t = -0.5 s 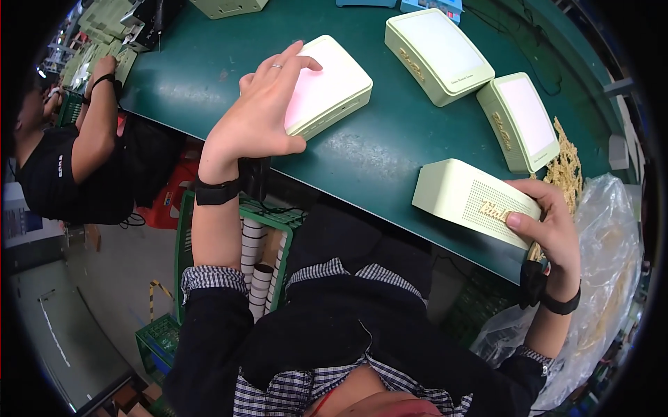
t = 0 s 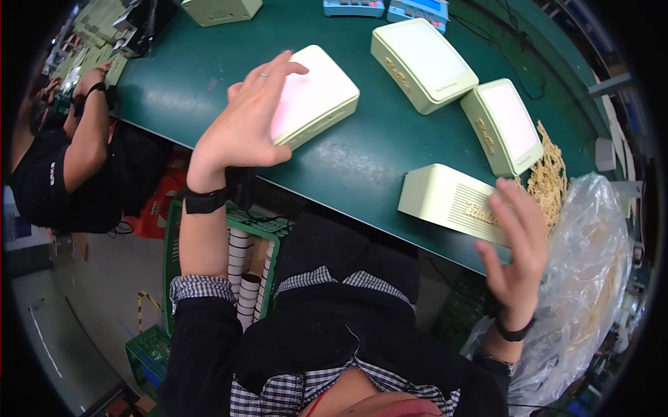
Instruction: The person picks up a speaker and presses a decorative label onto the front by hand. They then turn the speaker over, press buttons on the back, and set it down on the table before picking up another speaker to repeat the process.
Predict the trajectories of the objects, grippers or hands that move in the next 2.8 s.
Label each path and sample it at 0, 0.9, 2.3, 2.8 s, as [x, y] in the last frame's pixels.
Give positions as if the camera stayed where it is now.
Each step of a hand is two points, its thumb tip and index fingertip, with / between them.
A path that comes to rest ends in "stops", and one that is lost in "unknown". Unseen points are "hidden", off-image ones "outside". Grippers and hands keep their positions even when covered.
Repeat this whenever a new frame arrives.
pale green speaker with gold label: [459, 204] [455, 220] [428, 199] [427, 194]
left hand: [280, 142]/[301, 67] [277, 141]/[300, 68] [297, 130]/[290, 58] [301, 131]/[297, 60]
right hand: [477, 237]/[493, 192] [471, 240]/[484, 208] [427, 236]/[439, 209] [428, 239]/[450, 202]

